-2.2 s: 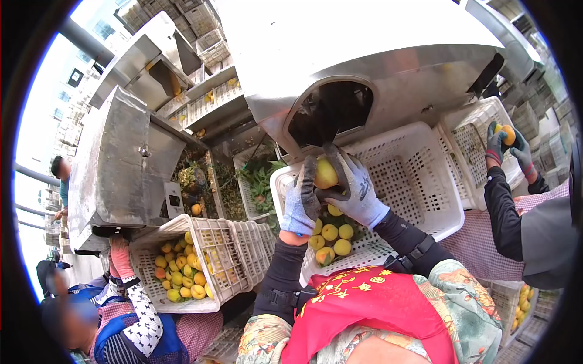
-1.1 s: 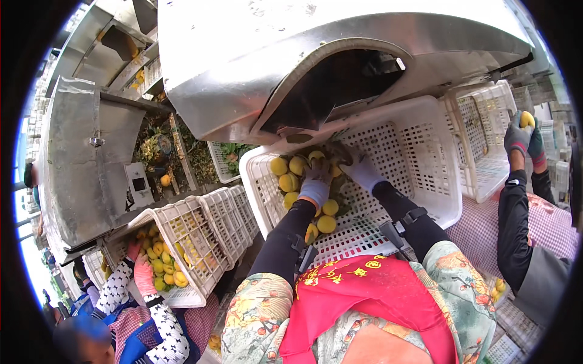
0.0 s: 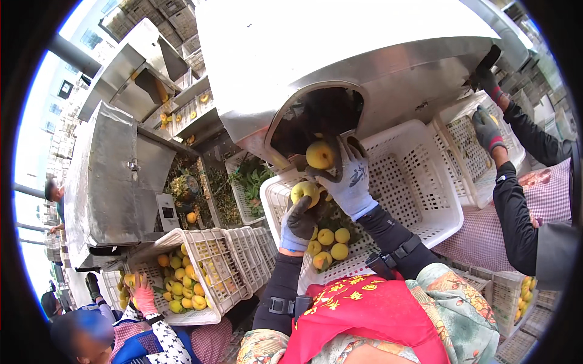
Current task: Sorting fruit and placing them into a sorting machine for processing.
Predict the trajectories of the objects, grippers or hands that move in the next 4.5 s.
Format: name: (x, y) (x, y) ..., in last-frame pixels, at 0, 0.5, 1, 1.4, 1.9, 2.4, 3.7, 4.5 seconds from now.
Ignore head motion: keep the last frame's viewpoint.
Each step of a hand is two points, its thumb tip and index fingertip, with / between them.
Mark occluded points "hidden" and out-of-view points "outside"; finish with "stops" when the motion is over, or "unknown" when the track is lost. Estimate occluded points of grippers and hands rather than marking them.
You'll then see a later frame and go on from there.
yellow peach: (305, 193) (304, 190) (314, 168) hidden hidden hidden hidden hidden
yellow peach: hidden hidden hidden (324, 195) (327, 198) (324, 165) hidden hidden
blushed peach with a leaf: hidden hidden hidden (310, 201) (313, 199) (318, 197) (316, 186) hidden
left hand: (307, 201)/(310, 186) (310, 203)/(302, 172) (288, 184)/(308, 167) (297, 199)/(299, 199) (320, 205)/(307, 190) (323, 201)/(314, 187) (291, 191)/(293, 174) (311, 215)/(307, 208)
right hand: (314, 173)/(334, 134) (305, 130)/(319, 94) (311, 186)/(326, 140) (298, 137)/(309, 101) (329, 209)/(330, 185) (325, 183)/(329, 138) (318, 205)/(324, 161) (328, 221)/(317, 206)

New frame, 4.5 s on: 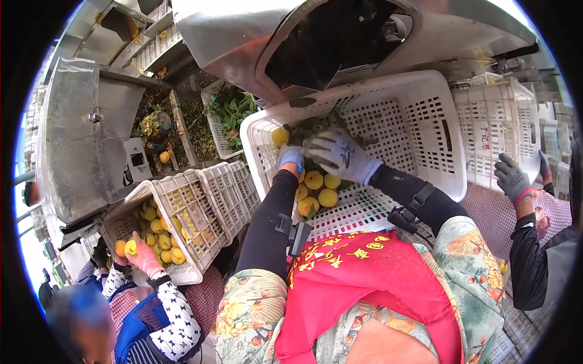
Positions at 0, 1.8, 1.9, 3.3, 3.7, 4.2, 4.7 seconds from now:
yellow peach: (332, 180) (332, 180) (332, 180) (332, 180) (335, 166) (339, 133) (317, 78)
yellow peach: (313, 180) (313, 180) (313, 180) hidden hidden (312, 156) (298, 149)
left hand: (297, 152)/(292, 144) (259, 117)/(298, 105) (255, 117)/(294, 105) (320, 172)/(323, 154) (319, 167)/(312, 156) (319, 163)/(316, 119) (294, 153)/(288, 116)
right hand: (320, 165)/(309, 147) (305, 99)/(308, 51) (304, 127)/(296, 73) (320, 112)/(323, 72) (325, 176)/(329, 156) (330, 151)/(338, 99) (303, 102)/(337, 53)

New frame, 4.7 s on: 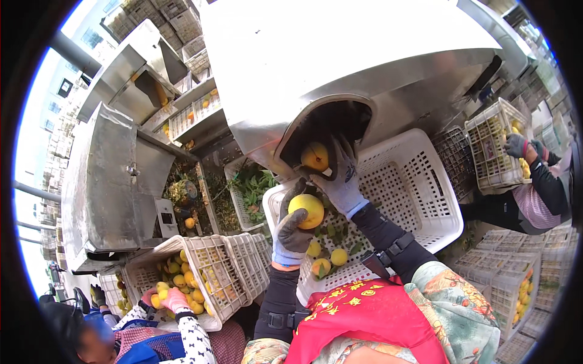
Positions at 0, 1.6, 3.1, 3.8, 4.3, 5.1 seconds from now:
yellow peach: (298, 208) (298, 208) (326, 189) hidden hidden hidden
yellow peach: (313, 248) hidden (305, 207) (302, 189) (320, 170) hidden
left hand: (304, 215)/(298, 187) (324, 227)/(324, 225) (285, 206)/(316, 187) (280, 189)/(306, 182) (297, 184)/(313, 185) (341, 268)/(335, 266)
right hand: (309, 175)/(331, 134) (313, 135)/(333, 102) (325, 209)/(331, 167) (314, 146)/(325, 106) (314, 190)/(328, 147) (336, 203)/(333, 165)

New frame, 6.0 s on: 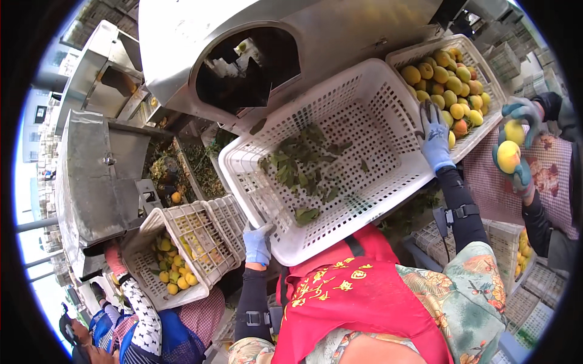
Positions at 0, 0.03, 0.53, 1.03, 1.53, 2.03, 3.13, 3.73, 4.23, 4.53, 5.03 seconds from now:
white plastic crate with leaves: (328, 162) (327, 165) (316, 221) (326, 279) outside (61, 299) hidden hidden hidden hidden hidden
left hand: (271, 224)/(262, 212) (271, 226)/(262, 214) (237, 254)/(230, 230) outside outside/(152, 333) (92, 316)/(78, 308) (172, 247)/(170, 228) (283, 260)/(291, 243) (269, 243)/(275, 235) (289, 221)/(298, 215) (355, 231)/(359, 225)
right hand: (420, 133)/(424, 105) (420, 136)/(422, 106) (404, 231)/(405, 224) (436, 278)/(437, 254) outside unknown

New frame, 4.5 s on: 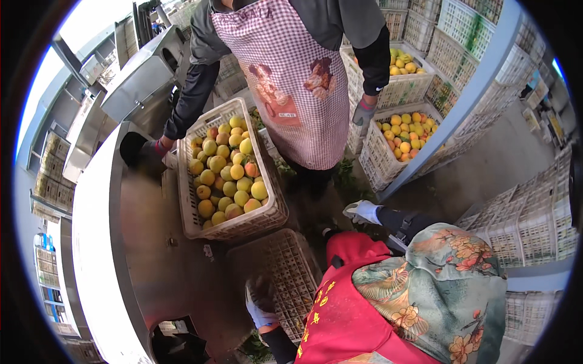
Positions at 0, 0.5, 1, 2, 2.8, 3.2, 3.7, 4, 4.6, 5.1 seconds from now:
white crate full of peaches: (228, 173) (228, 173) (228, 173) (224, 182) (234, 187) (234, 187) (222, 219) (227, 252) (216, 254) (216, 254)
pale yellow peach: hidden hidden hidden hidden hidden hidden hidden (217, 231) (207, 232) (198, 234)
left hand: (248, 285)/(252, 277) (276, 233)/(278, 228) (336, 133)/(339, 135) (231, 245)/(218, 255) (230, 242)/(235, 238) (231, 239)/(237, 240) (230, 294)/(237, 292) (238, 321)/(245, 319) (217, 269)/(206, 258) (201, 268)/(202, 264)
right hand: (345, 211)/(345, 215) (407, 154)/(411, 149) (464, 126)/(464, 107) (246, 169)/(234, 167) (213, 135)/(216, 135) (213, 131)/(217, 130) (200, 152)/(201, 152) (201, 191)/(206, 188) (218, 228)/(207, 239) (201, 235)/(178, 232)

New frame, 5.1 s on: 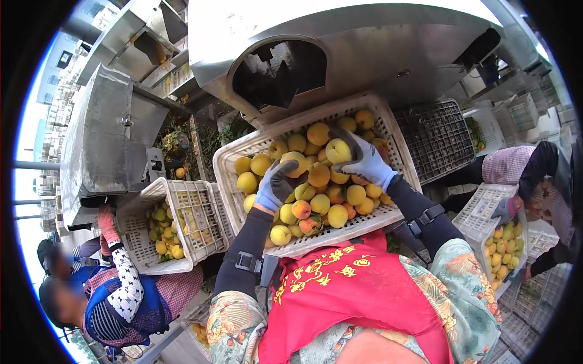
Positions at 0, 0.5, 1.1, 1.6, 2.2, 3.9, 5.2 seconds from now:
pale yellow peach: (338, 151) (295, 163) (289, 100) hidden hidden hidden hidden
yellow peach: (293, 164) (263, 169) (265, 161) (272, 139) (291, 103) hidden hidden
left hand: (292, 162)/(298, 153) (238, 170)/(271, 152) (241, 157)/(262, 147) (263, 146)/(273, 134) (290, 196)/(288, 173) (291, 154)/(270, 141) (249, 146)/(264, 134)
right hand: (338, 169)/(338, 127) (291, 185)/(294, 142) (285, 112)/(301, 80) (262, 158)/(279, 116) (285, 116)/(297, 78) (277, 91)/(293, 58) (274, 103)/(289, 67)

